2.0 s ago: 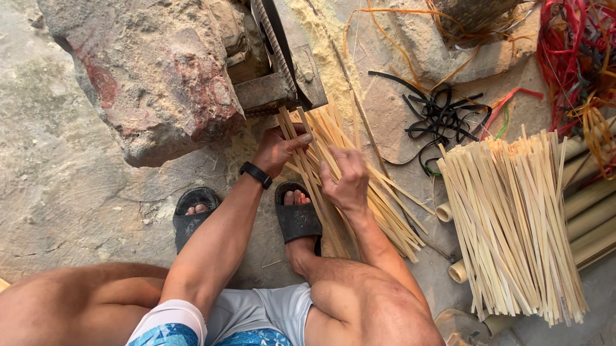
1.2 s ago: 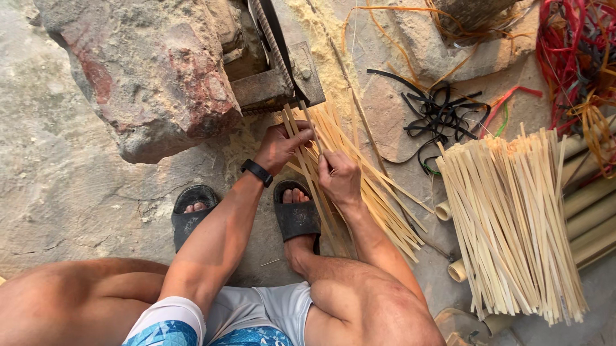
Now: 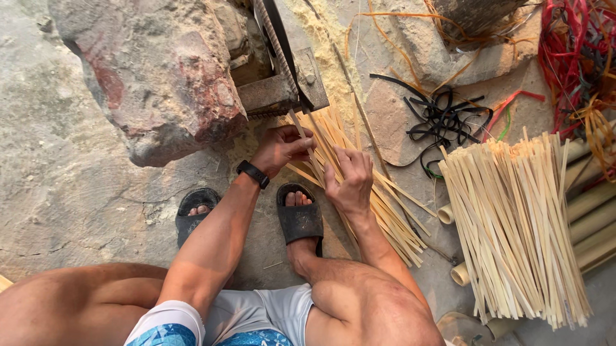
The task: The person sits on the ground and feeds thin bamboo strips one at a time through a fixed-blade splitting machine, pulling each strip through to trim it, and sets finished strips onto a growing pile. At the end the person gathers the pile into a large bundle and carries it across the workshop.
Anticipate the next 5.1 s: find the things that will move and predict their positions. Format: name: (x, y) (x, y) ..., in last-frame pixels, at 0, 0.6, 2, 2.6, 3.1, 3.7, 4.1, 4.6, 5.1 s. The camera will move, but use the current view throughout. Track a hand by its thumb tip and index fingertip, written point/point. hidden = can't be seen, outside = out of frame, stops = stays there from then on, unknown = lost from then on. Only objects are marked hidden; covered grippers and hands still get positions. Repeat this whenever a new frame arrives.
bundle of thin bamboo strips: (373, 190) (373, 190) (335, 201) (392, 168) (467, 201) (366, 215) (327, 202) (318, 193) (302, 201)
left hand: (309, 140)/(312, 135) (302, 128)/(306, 142) (353, 225)/(368, 215) (415, 196)/(440, 162) (465, 209)/(490, 150) (381, 174)/(390, 139) (332, 147)/(337, 140) (315, 140)/(317, 130) (283, 154)/(291, 139)
right hand: (331, 162)/(338, 151) (317, 141)/(317, 139) (364, 232)/(348, 220) (418, 166)/(436, 147) (443, 186)/(474, 164) (376, 239)/(364, 214) (342, 178)/(342, 174) (340, 146)/(340, 146) (341, 153)/(342, 150)

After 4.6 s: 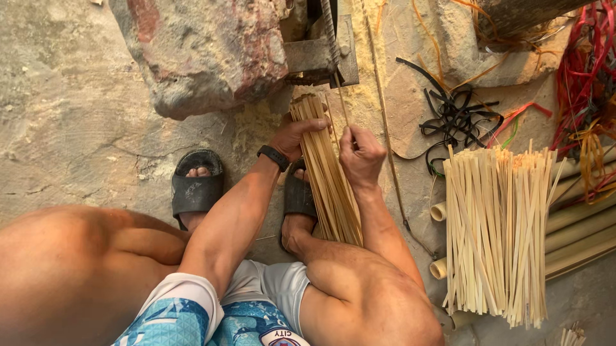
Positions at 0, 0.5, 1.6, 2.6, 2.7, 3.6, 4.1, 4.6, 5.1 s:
bundle of thin bamboo strips: (327, 173) (310, 181) (323, 174) (328, 172) (324, 172) (325, 162) (329, 166) (335, 158) (338, 166)
single bamboo strip: (343, 106) (351, 117) (380, 182) stops
left hand: (329, 118)/(331, 108) (294, 127)/(303, 112) (317, 113)/(322, 107) (323, 114)/(323, 104) (321, 113)/(323, 107) (340, 124)/(300, 92) (359, 200)/(360, 194) (353, 207)/(351, 202) (356, 223)/(357, 226)
right hand: (350, 128)/(350, 128) (352, 136)/(354, 133) (348, 143)/(351, 146) (346, 143)/(346, 140) (350, 136)/(349, 136) (307, 171)/(326, 149) (326, 169)/(332, 144) (328, 178)/(332, 151) (328, 190)/(330, 160)

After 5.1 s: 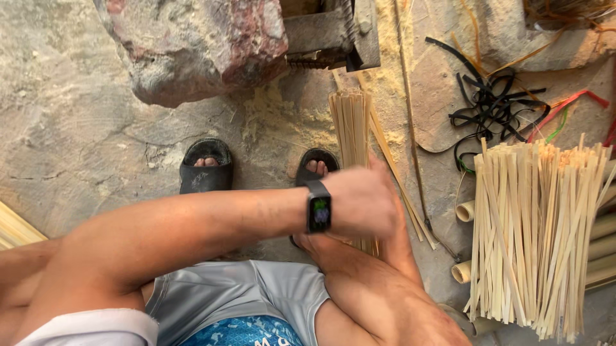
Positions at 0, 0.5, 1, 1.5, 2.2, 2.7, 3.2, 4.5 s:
bundle of thin bamboo strips: (354, 159) (332, 165) (333, 164) (334, 163) (332, 162) (331, 161) (336, 162) (336, 161)
left hand: (371, 223)/(372, 225) (332, 123)/(341, 107) (334, 112)/(334, 102) (334, 110)/(334, 101) (331, 107)/(330, 97) (330, 109)/(328, 100) (340, 107)/(338, 98) (338, 107)/(337, 94)
right hand: (343, 184)/(347, 152) (331, 158)/(347, 133) (362, 140)/(361, 136) (349, 91)/(349, 88) (364, 120)/(365, 119) (361, 115)/(361, 123) (363, 134)/(368, 129) (349, 90)/(345, 98)

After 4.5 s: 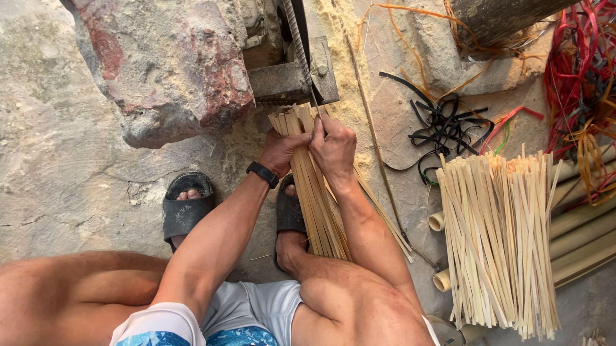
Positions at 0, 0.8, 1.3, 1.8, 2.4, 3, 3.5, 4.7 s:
right hand: (320, 119)/(316, 127) (331, 152)/(331, 146) (328, 150)/(331, 143) (327, 130)/(324, 135) (321, 128)/(322, 133) (311, 114)/(311, 116) (316, 159)/(315, 156) (321, 158)/(320, 153)

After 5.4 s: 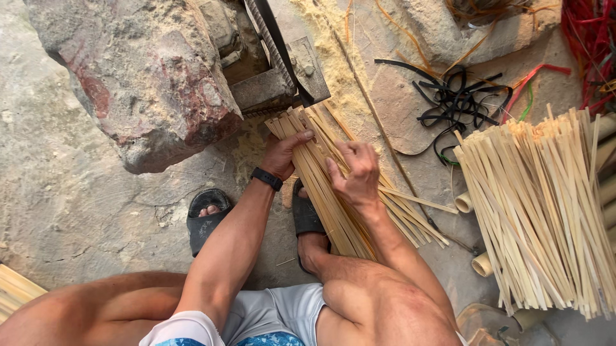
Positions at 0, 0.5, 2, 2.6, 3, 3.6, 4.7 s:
right hand: (336, 155)/(339, 146) (315, 122)/(315, 119) (331, 153)/(331, 152) (332, 156)/(335, 148) (313, 114)/(314, 120) (319, 126)/(320, 122) (326, 134)/(327, 129)

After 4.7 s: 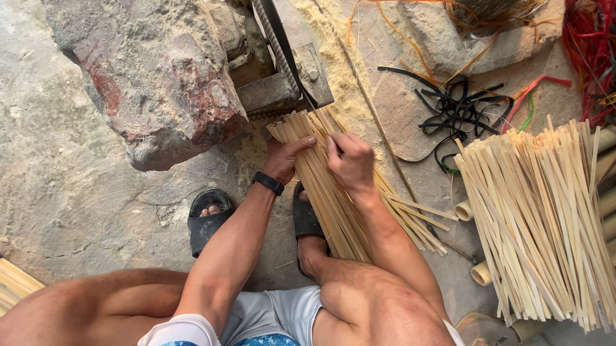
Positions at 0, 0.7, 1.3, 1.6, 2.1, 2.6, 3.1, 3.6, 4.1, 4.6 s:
right hand: (328, 139)/(329, 134) (317, 126)/(318, 123) (333, 160)/(332, 157) (318, 131)/(320, 125) (330, 157)/(331, 158) (331, 142)/(332, 140) (319, 129)/(321, 133) (334, 153)/(334, 149) (333, 150)/(336, 140) (333, 145)/(333, 138)

